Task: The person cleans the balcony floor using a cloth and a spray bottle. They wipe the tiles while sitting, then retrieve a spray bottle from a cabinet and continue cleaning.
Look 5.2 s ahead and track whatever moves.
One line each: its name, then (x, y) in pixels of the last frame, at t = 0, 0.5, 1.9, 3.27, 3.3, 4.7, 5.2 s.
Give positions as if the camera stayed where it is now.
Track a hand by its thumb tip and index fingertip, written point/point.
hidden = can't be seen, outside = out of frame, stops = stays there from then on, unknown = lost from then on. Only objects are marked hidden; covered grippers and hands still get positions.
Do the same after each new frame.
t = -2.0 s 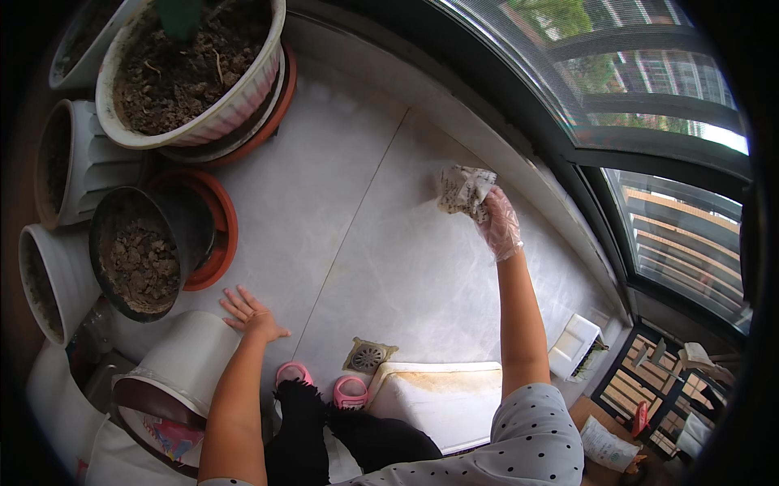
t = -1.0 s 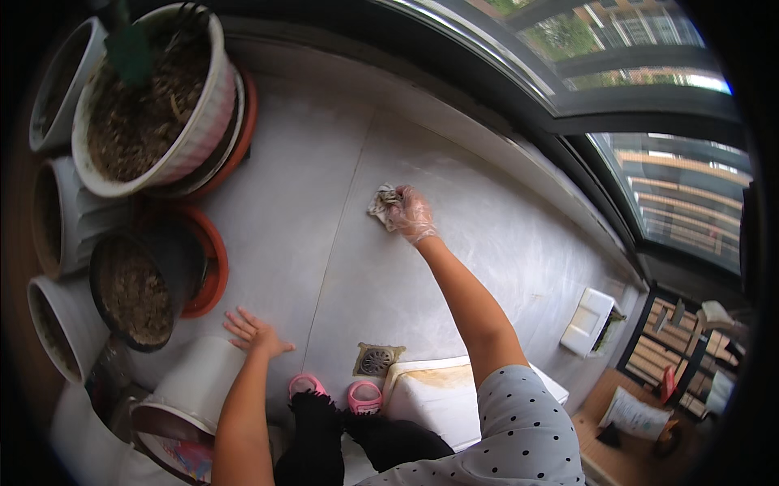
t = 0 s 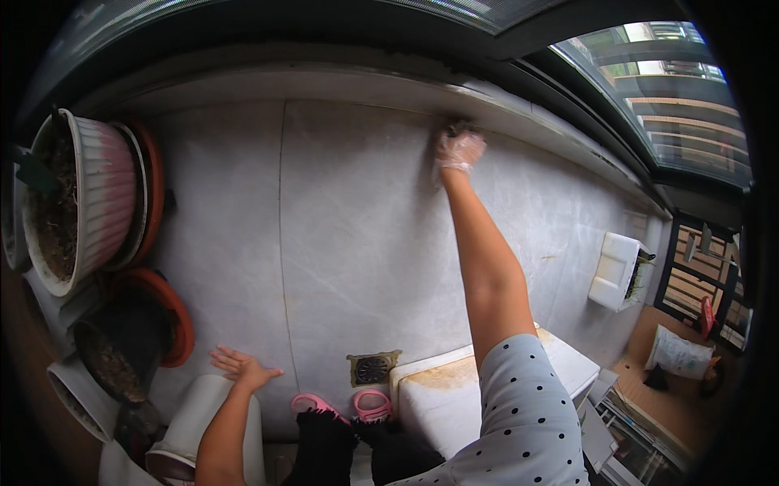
dirty white cloth: (458, 131) (342, 148) (318, 95) (280, 71) (295, 70) (459, 74) (349, 175)
right hand: (445, 136)/(457, 128) (352, 145)/(348, 135) (309, 114)/(305, 96) (305, 99)/(277, 79) (325, 99)/(298, 79) (448, 92)/(444, 66) (350, 164)/(348, 153)

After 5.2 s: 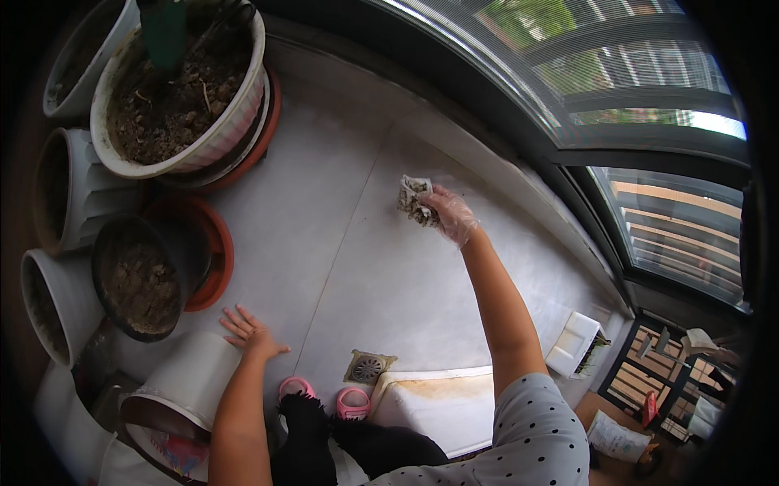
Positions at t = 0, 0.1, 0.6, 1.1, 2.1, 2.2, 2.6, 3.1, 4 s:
dirty white cloth: (416, 200) (418, 208) (427, 191) (373, 228) (374, 130) (371, 124) (361, 289) (323, 202) (328, 281)
right hand: (423, 193)/(419, 184) (424, 205)/(425, 196) (431, 200)/(437, 190) (391, 232)/(390, 220) (381, 146)/(376, 130) (373, 143)/(369, 127) (373, 283)/(360, 276) (341, 204)/(331, 196) (344, 279)/(327, 277)

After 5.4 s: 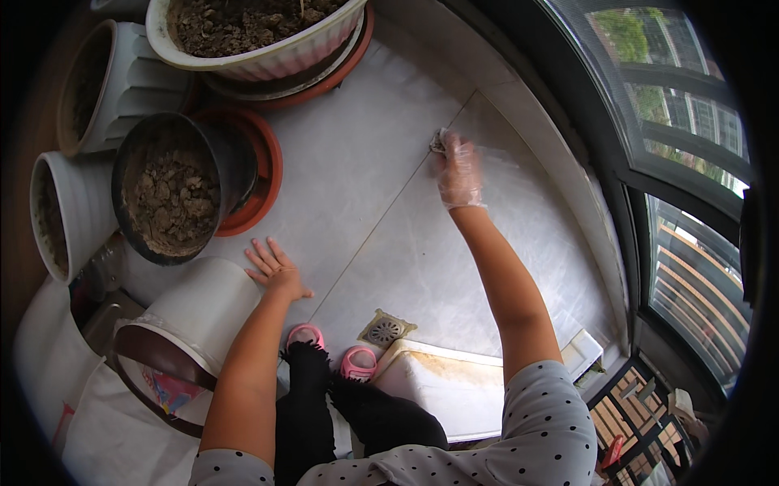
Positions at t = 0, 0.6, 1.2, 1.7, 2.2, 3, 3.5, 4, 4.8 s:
dirty white cloth: (439, 143) (370, 215) (362, 227) (318, 226) (461, 236) (380, 272) (384, 274) (436, 278) (452, 317)
right hand: (438, 157)/(443, 140) (371, 226)/(374, 218) (376, 238)/(364, 225) (332, 238)/(320, 227) (448, 243)/(454, 231) (388, 284)/(389, 271) (385, 280)/(390, 269) (436, 283)/(439, 274) (458, 311)/(448, 315)

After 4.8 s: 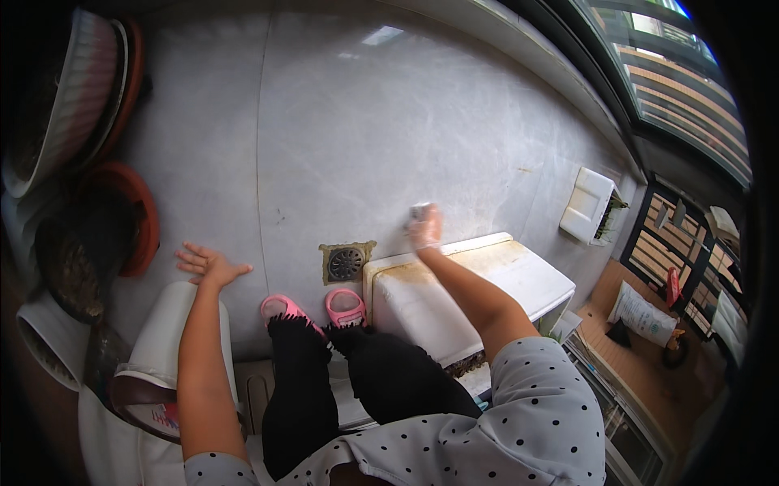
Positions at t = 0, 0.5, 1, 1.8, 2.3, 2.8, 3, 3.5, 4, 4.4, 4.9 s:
dirty white cloth: (420, 213) (425, 223) (355, 237) (360, 237) (345, 246) (324, 221) (357, 190) (291, 163) (298, 192) (293, 199) (286, 210)
right hand: (423, 204)/(415, 212) (423, 225)/(428, 218) (357, 238)/(363, 226) (359, 245)/(361, 234) (335, 252)/(349, 242) (317, 224)/(331, 219) (351, 195)/(359, 185) (297, 173)/(290, 159) (307, 196)/(313, 184) (303, 215)/(299, 205) (295, 219)/(282, 203)

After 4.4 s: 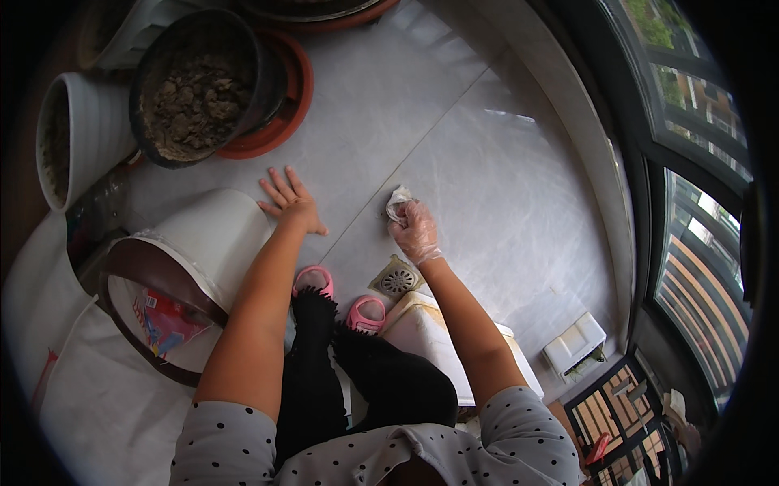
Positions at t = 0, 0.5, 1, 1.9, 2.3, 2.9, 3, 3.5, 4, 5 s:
dirty white cloth: (399, 203) (386, 207) (393, 194) (424, 169) (395, 188) (373, 213) (361, 221) (357, 232) (438, 205) (380, 224)
right hand: (397, 221)/(401, 212) (388, 219)/(389, 200) (397, 205)/(395, 186) (427, 181)/(436, 165) (403, 199)/(408, 183) (376, 223)/(376, 210) (366, 234)/(361, 221) (355, 254)/(348, 239) (436, 218)/(433, 208) (385, 241)/(375, 229)

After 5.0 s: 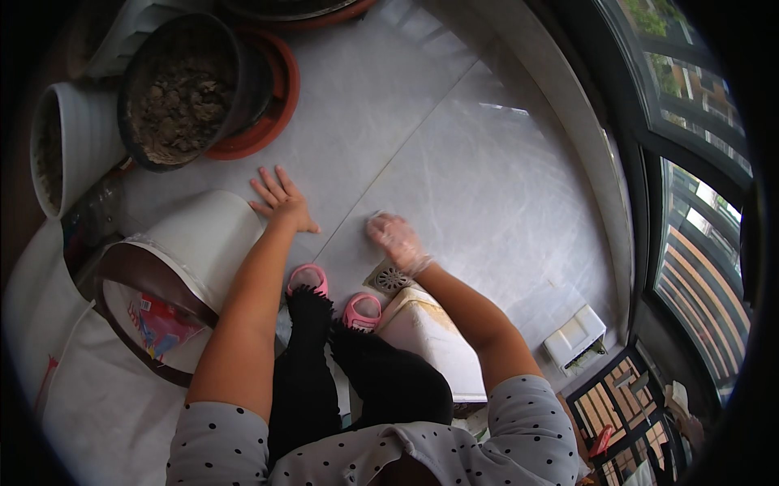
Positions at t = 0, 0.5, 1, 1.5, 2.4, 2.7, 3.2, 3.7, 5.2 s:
dirty white cloth: (374, 221) (376, 214) (376, 218) (354, 224) (202, 339) (182, 313) stops
white trash bin with brown rim: (169, 278) (169, 278) (169, 278) (169, 278) (185, 296) (188, 295) (180, 301) (168, 319) (168, 319)
right hand: (378, 238)/(368, 227) (373, 223)/(382, 207) (381, 234)/(372, 218) (352, 232)/(352, 219) (186, 397)/(170, 365) (217, 347)/(228, 317) (232, 289)/(239, 278) (316, 365)/(323, 347) outside

